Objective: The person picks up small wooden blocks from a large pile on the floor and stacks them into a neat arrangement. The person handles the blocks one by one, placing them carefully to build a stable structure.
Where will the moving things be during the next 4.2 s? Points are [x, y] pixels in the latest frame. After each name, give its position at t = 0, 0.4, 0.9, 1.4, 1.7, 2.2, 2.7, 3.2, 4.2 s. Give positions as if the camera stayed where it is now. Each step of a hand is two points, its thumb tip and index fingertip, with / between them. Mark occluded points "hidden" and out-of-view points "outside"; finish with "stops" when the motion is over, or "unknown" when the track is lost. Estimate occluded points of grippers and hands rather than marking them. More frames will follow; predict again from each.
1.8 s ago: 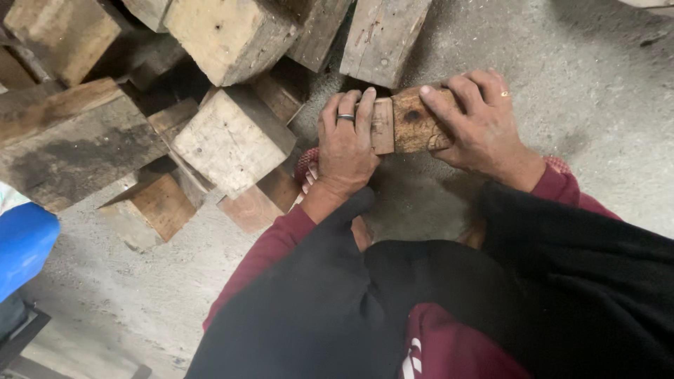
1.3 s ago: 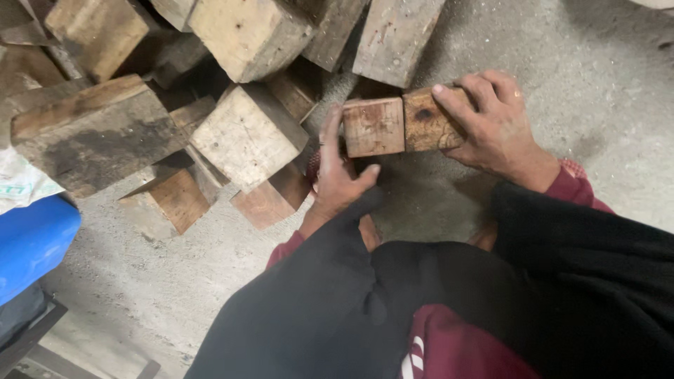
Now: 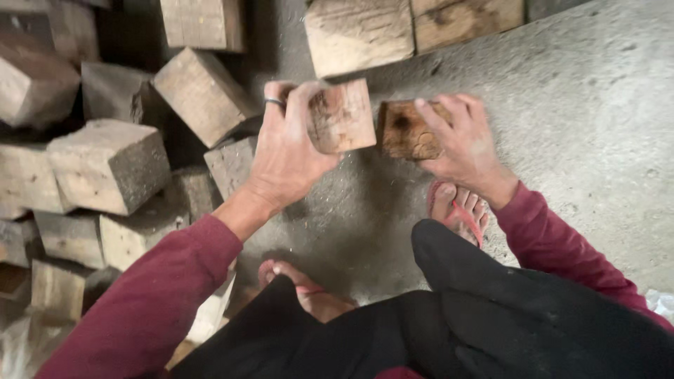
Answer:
pinkish wooden block: [340, 116] [364, 93] [353, 111] [355, 107] [357, 101] [352, 116] [256, 89] [247, 75] [247, 75]
orange-brown block with dark knot: [416, 130] [420, 130] [424, 140] [421, 143] [423, 138] [422, 142] [343, 162] [344, 175] [366, 162]
smooth grey-tan wooden block: [204, 96] [204, 96] [204, 96] [204, 96] [204, 96] [204, 96] [204, 96] [244, 118] [271, 151]
left hand: [337, 150]/[315, 83] [360, 132]/[346, 64] [363, 139]/[302, 81] [364, 136]/[305, 77] [362, 131]/[309, 69] [348, 138]/[350, 86] [264, 101]/[253, 64] [222, 72]/[165, 80] [242, 140]/[254, 96]
right hand: [427, 164]/[422, 106] [426, 161]/[424, 103] [436, 171]/[431, 115] [434, 170]/[431, 115] [432, 172]/[431, 114] [428, 173]/[429, 117] [376, 189]/[350, 141] [369, 192]/[341, 144] [400, 173]/[369, 132]

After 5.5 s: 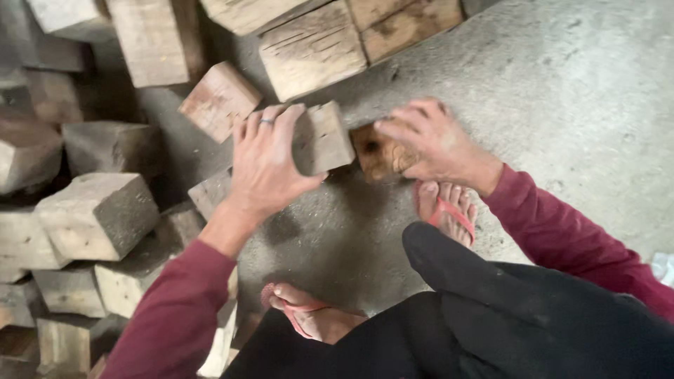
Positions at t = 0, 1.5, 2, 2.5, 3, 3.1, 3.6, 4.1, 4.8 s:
orange-brown block with dark knot: [385, 149] [394, 167] [394, 167] [394, 167] [408, 165] [405, 162] [402, 168] [354, 183] [335, 175]
smooth grey-tan wooden block: [314, 140] [278, 155] [277, 162] [285, 154] [324, 35] [315, 36] [320, 35] [311, 44] [311, 44]
pale cream block with cracked grain: [313, 51] [333, 126] [300, 68] [338, 70] stops
weathered grey block with nail holes: [213, 194] [213, 194] [213, 194] [213, 194] [213, 194] [213, 194] [213, 194] [213, 194] [232, 201]
left hand: [321, 175]/[298, 103] [283, 190]/[252, 131] [280, 189]/[257, 137] [292, 188]/[257, 127] [335, 73]/[322, 10] [333, 95]/[322, 13] [321, 86]/[308, 14] [155, 167]/[154, 169] [275, 209]/[199, 195]
right hand: [409, 177]/[383, 126] [346, 159]/[300, 102] [329, 103]/[292, 57] [322, 107]/[299, 67] [415, 196]/[403, 137] [415, 193]/[401, 137] [415, 181]/[394, 138] [374, 206]/[346, 158] [364, 198]/[317, 157]

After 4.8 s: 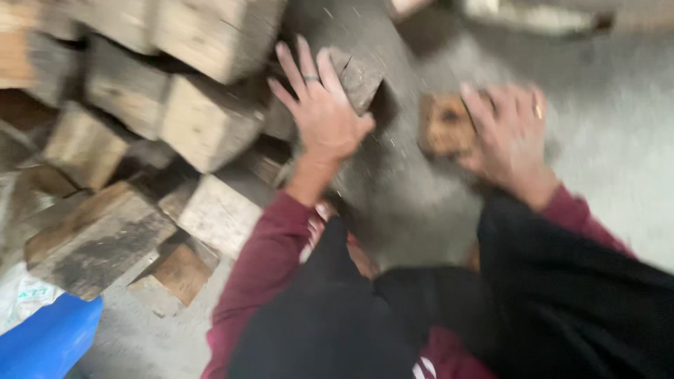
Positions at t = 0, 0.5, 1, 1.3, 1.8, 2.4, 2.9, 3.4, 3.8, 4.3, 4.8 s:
orange-brown block with dark knot: [455, 125] [442, 124] [443, 127] [443, 125] [441, 138] [440, 133] [434, 132] [532, 113] [543, 131] [539, 119] [515, 110]
weathered grey block with nail holes: [351, 82] [390, 129] [388, 127] [374, 139] [388, 142] [386, 137] [383, 137] [460, 128] outside outside outside
left hand: [376, 121]/[321, 53] [385, 168]/[397, 92] [382, 169]/[387, 92] [383, 155]/[379, 95] [382, 176]/[376, 102] [386, 172]/[381, 98] [379, 176]/[377, 103] [437, 184]/[476, 66] outside [652, 37]/outside [462, 94]/[502, 70]
right hand: [454, 164]/[462, 96] [446, 161]/[444, 96] [439, 160]/[441, 97] [444, 160]/[443, 97] [440, 162]/[438, 102] [439, 161]/[438, 100] [436, 161]/[433, 104] [515, 141]/[550, 81] [517, 138]/[569, 98] [519, 145]/[566, 87] [506, 144]/[540, 73]

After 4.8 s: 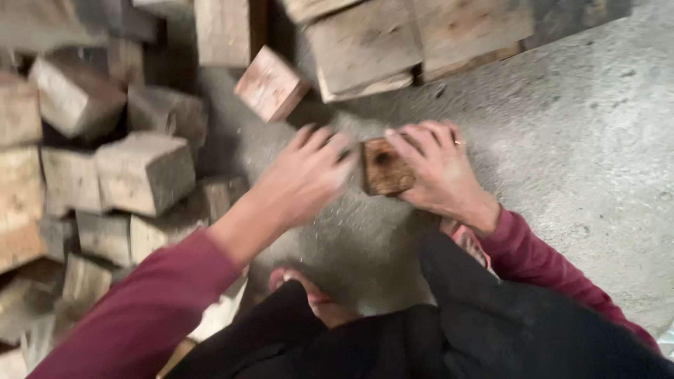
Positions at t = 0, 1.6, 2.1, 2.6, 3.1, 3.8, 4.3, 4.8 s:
orange-brown block with dark knot: [392, 165] [328, 219] [343, 223] [332, 225] [335, 231] [347, 226] [352, 229] [346, 229]
pale block with dark grey end: hidden hidden hidden [148, 292] [148, 360] [128, 346] stops
yellowish block with printed stamp: hidden hidden outside outside outside outside [235, 309] [204, 358]
block with black stain: hidden hidden hidden hidden hidden hidden [235, 316] [205, 357]
left hand: [329, 180]/[351, 151] outside [149, 287]/[144, 283] [149, 294]/[115, 275] outside/[123, 363] [127, 358]/[91, 375] [268, 308]/[259, 302] outside/[245, 340]
right hand: [404, 190]/[391, 134] [346, 240]/[300, 217] [356, 241]/[313, 214] [345, 252]/[305, 220] [349, 250]/[308, 226] [357, 246]/[316, 221] [359, 244]/[322, 220] [359, 246]/[318, 226]

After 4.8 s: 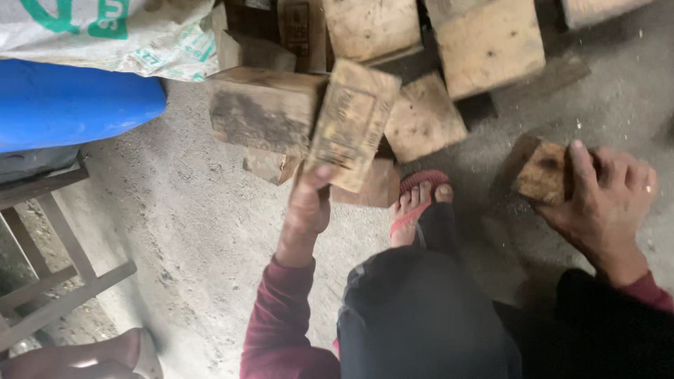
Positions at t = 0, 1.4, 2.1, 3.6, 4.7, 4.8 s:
orange-brown block with dark knot: [546, 172] [580, 168] [591, 164] outside outside outside
yellowish block with printed stamp: [353, 124] [572, 143] [569, 137] outside outside outside
left hand: [327, 168]/[333, 141] [478, 165]/[544, 92] [469, 162]/[520, 89] outside [619, 207]/outside [624, 196]/outside
right hand: [538, 195]/[573, 149] [569, 184]/[619, 144] [592, 197]/[642, 143] outside outside outside

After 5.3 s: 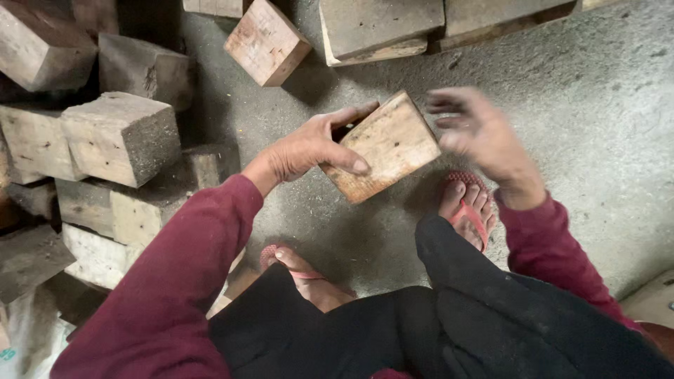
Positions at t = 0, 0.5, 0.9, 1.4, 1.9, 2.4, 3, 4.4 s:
orange-brown block with dark knot: [381, 147] [346, 149] [324, 197] [284, 274] outside outside stops
block with black stain: [182, 335] [182, 335] [182, 335] [182, 335] [182, 335] [156, 376] outside hidden
dark grey-brown wooden block: hidden hidden hidden hidden hidden hidden [32, 336] [133, 263]
left hand: [361, 168]/[377, 106] [335, 190]/[315, 114] [297, 293]/[290, 255] [309, 303]/[243, 285] outside outside [19, 357]/[25, 334] [120, 261]/[70, 283]
right hand: [451, 138]/[442, 97] [367, 171]/[368, 107] [363, 213]/[329, 163] [330, 274]/[265, 244] [255, 294]/[223, 311] [209, 361]/[171, 344] [45, 364]/outside [139, 261]/[107, 249]

